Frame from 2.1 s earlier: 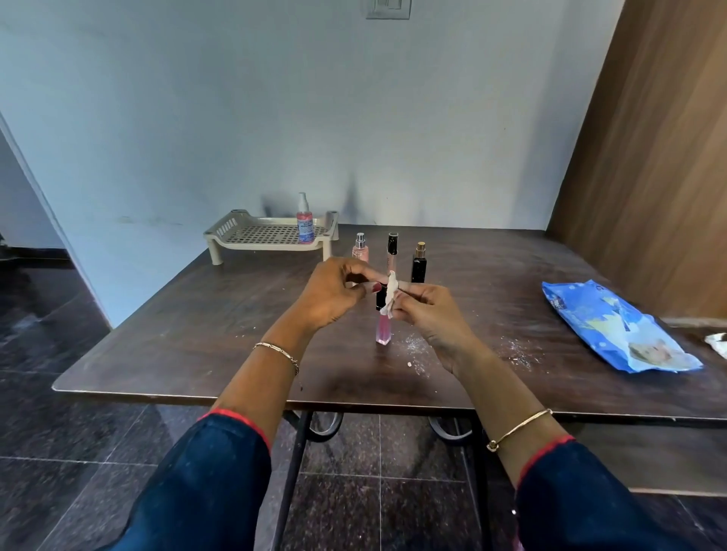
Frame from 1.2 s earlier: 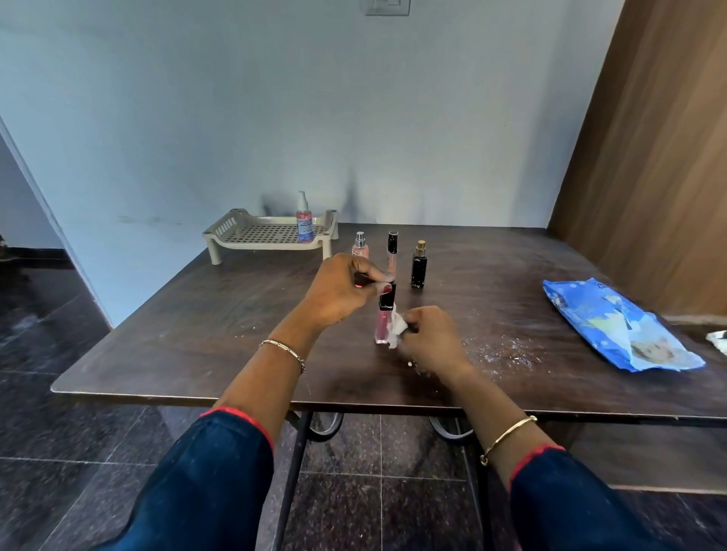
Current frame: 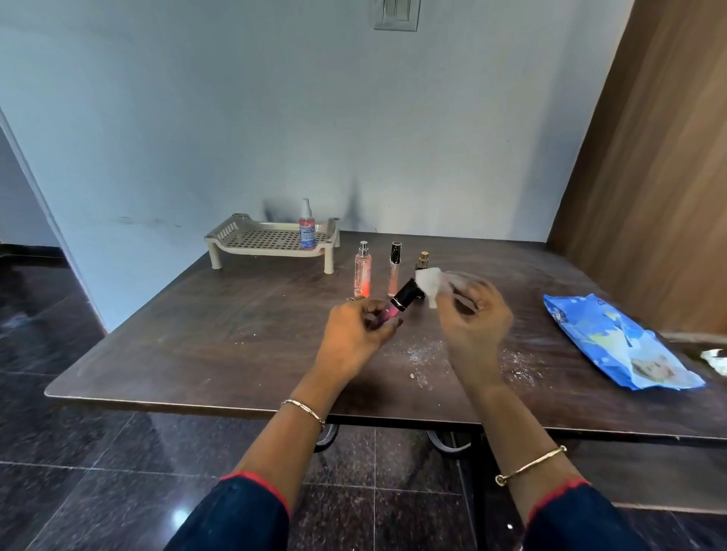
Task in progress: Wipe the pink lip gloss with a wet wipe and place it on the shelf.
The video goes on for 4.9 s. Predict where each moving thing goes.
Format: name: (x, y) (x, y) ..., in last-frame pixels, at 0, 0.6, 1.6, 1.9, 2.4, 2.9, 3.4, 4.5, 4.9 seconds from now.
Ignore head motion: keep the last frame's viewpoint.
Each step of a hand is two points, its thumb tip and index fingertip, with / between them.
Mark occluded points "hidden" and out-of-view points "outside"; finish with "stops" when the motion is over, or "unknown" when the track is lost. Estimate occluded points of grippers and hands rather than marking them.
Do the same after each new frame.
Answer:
pink lip gloss with black cap: (394, 308) (407, 307) (409, 308) (413, 310) (419, 310) (414, 309) (411, 314) (427, 305) (422, 312)
white wet wipe: (429, 284) (430, 291) (433, 290) (406, 315) (414, 313) (442, 279) (435, 284) (412, 315) (461, 289)
left hand: (401, 320)/(398, 313) (408, 320)/(406, 305) (405, 319)/(389, 285) (403, 324)/(395, 290) (395, 314)/(407, 315) (394, 318)/(411, 318) (401, 321)/(415, 328) (413, 330)/(398, 294) (409, 331)/(400, 296)
right hand: (445, 284)/(442, 272) (433, 296)/(420, 280) (448, 311)/(428, 286) (420, 336)/(401, 310) (423, 337)/(407, 311) (455, 302)/(440, 269) (444, 294)/(432, 275) (424, 333)/(406, 317) (480, 304)/(461, 280)

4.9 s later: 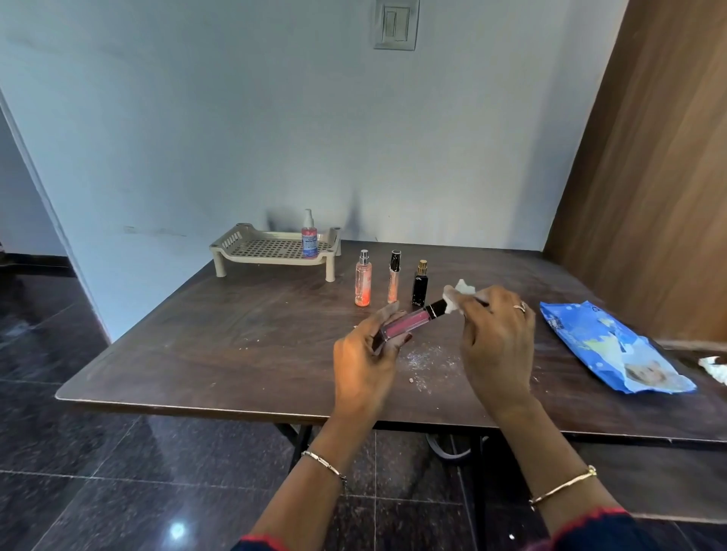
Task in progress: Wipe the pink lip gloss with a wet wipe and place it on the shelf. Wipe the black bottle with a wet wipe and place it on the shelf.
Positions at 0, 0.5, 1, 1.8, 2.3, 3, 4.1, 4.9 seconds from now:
pink lip gloss with black cap: (420, 317) (420, 313) (412, 310) (393, 303) (307, 245) (290, 236) stops
white wet wipe: (458, 295) (450, 290) (424, 290) (398, 302) (367, 282) (330, 279) (417, 301) (450, 307)
black bottle with gold top: (419, 286) (419, 286) (419, 286) (419, 286) (419, 286) (419, 286) (419, 286) (410, 303)
left hand: (408, 336)/(399, 302) (407, 336)/(408, 313) (416, 322)/(425, 313) (390, 314)/(411, 306) (311, 249)/(312, 249) (295, 242)/(282, 235) (427, 246)/(429, 240) (412, 267)/(413, 267)
right hand: (476, 309)/(458, 287) (446, 300)/(444, 279) (432, 292)/(417, 297) (411, 307)/(408, 296) (372, 280)/(367, 280) (332, 275)/(327, 277) (422, 297)/(417, 299) (455, 307)/(454, 303)

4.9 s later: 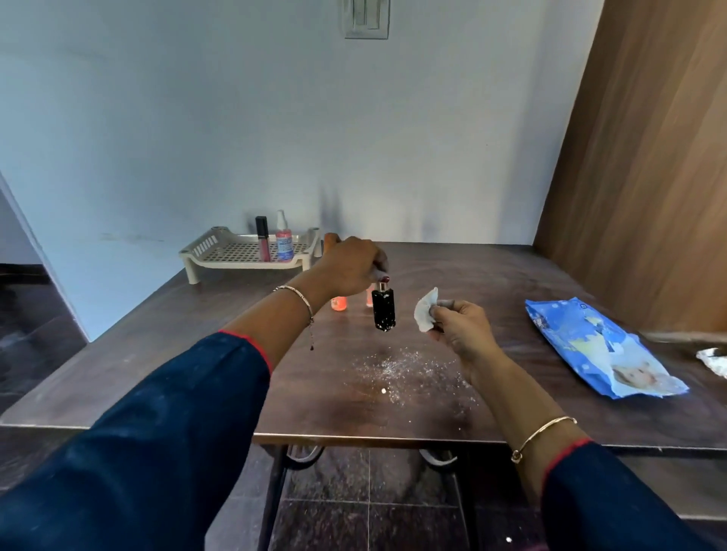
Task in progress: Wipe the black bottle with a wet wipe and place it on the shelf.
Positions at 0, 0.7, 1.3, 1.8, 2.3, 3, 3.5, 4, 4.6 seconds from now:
white wet wipe: (426, 310) (339, 319) (339, 321) (333, 327) (335, 343) (342, 320) (341, 331) (337, 330) (335, 318)
black bottle with gold top: (384, 307) (337, 327) (335, 329) (334, 328) (337, 324) stops
left hand: (385, 269)/(387, 268) (337, 297)/(341, 291) (331, 298)/(337, 292) (334, 298)/(337, 290) (333, 298)/(339, 292) (327, 300)/(342, 293) (341, 302)/(342, 293) stops
right hand: (431, 310)/(429, 307) (345, 319)/(342, 314) (343, 322)/(348, 319) (333, 324)/(348, 321) (337, 341)/(349, 334) (343, 321)/(349, 310) (338, 334)/(353, 324) (332, 331)/(359, 324) (327, 322)/(354, 324)

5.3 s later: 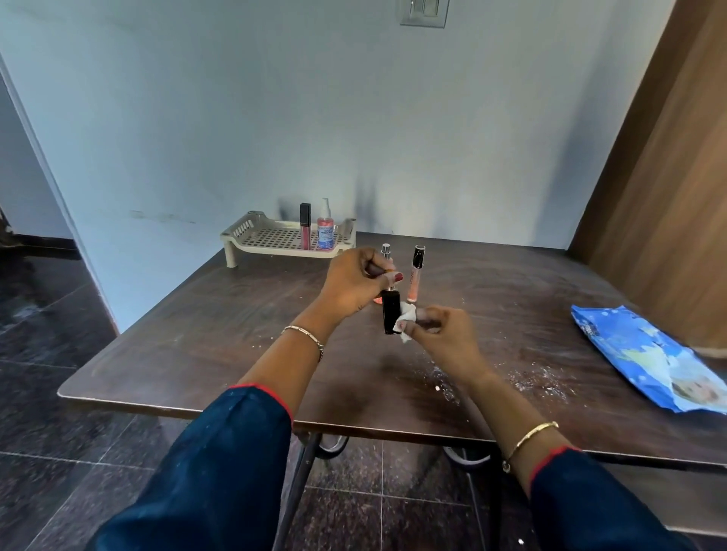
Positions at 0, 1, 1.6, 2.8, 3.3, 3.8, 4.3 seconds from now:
white wet wipe: (406, 322) (416, 302) (407, 311) (418, 314) (427, 321) (460, 318) (444, 318)
black bottle with gold top: (391, 309) (409, 313) (404, 315) (423, 333) (412, 306) (403, 300) (411, 304)
left hand: (397, 277)/(393, 272) (403, 279)/(406, 271) (402, 281)/(415, 267) (420, 297)/(414, 294) (402, 285)/(397, 284) (379, 275)/(381, 271) (385, 286)/(387, 275)
right hand: (396, 326)/(401, 322) (423, 310)/(409, 307) (408, 309)/(402, 302) (418, 307)/(411, 305) (427, 319)/(422, 317) (459, 326)/(459, 311) (448, 317)/(437, 298)

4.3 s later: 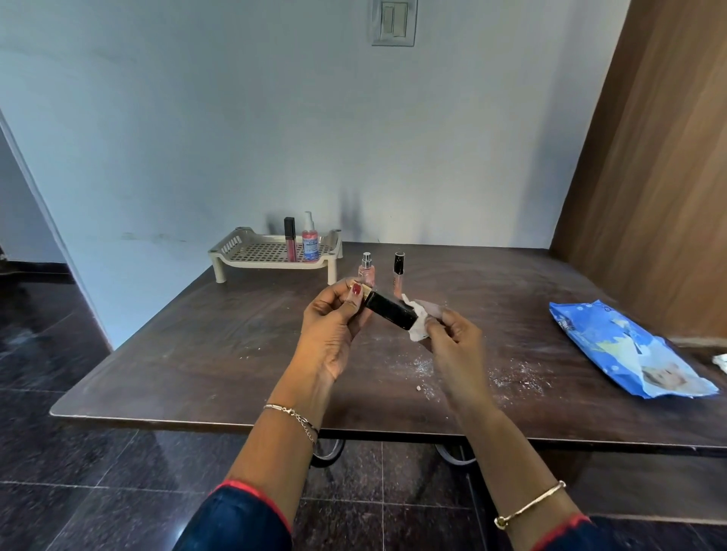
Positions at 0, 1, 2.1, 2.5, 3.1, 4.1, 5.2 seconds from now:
white wet wipe: (418, 319) (402, 337) (427, 338) (381, 314) (398, 323) (430, 330) (440, 314)
black bottle with gold top: (387, 308) (381, 325) (385, 319) (371, 306) (372, 311) (377, 316) (383, 309)
left hand: (362, 292)/(363, 282) (367, 305)/(374, 294) (365, 294)/(372, 284) (355, 288)/(364, 281) (352, 286)/(359, 278) (353, 294)/(361, 284) (358, 285)/(368, 272)
right hand: (423, 318)/(410, 301) (416, 353)/(408, 339) (441, 355)/(429, 334) (402, 335)/(385, 315) (397, 339)/(400, 320) (424, 318)/(429, 313) (443, 308)/(441, 295)

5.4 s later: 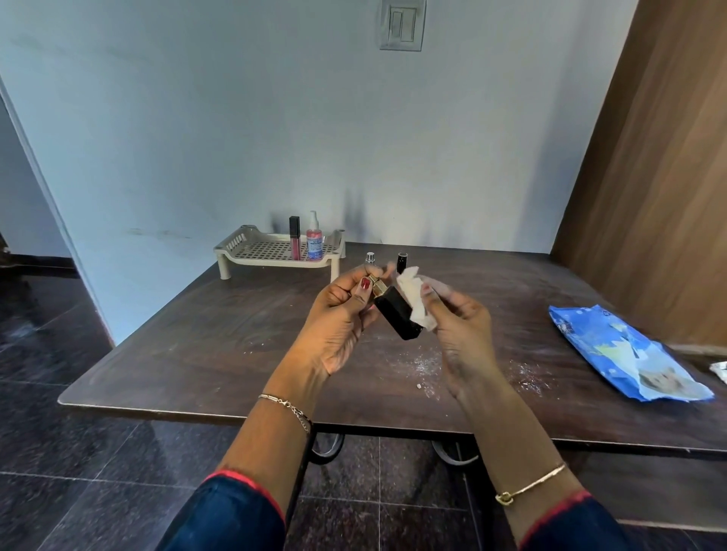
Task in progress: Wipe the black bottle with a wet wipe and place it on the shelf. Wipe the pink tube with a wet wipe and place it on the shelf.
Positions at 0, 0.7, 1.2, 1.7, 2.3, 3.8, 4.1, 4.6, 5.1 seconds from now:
white wet wipe: (416, 296) (403, 331) (428, 322) (389, 319) (306, 274) (329, 290) (371, 303) (423, 302) (444, 301)
black bottle with gold top: (395, 310) (377, 311) (400, 309) (369, 300) (277, 239) hidden (280, 241) stops
slim peach-pink tube with black cap: (402, 265) (402, 265) (402, 265) (402, 265) (402, 265) (402, 265) (402, 265) (401, 277) (411, 281)
left hand: (375, 283)/(385, 273) (351, 287)/(365, 273) (383, 297)/(381, 281) (353, 291)/(346, 277) (270, 219)/(260, 215) (321, 206)/(310, 195) (396, 229)/(391, 230) (410, 244)/(400, 245) (421, 245)/(410, 250)
right hand: (419, 290)/(417, 277) (400, 340)/(403, 315) (420, 323)/(425, 312) (383, 312)/(383, 309) (308, 267)/(326, 262) (335, 286)/(338, 277) (377, 297)/(381, 290) (428, 299)/(434, 294) (449, 299)/(454, 291)

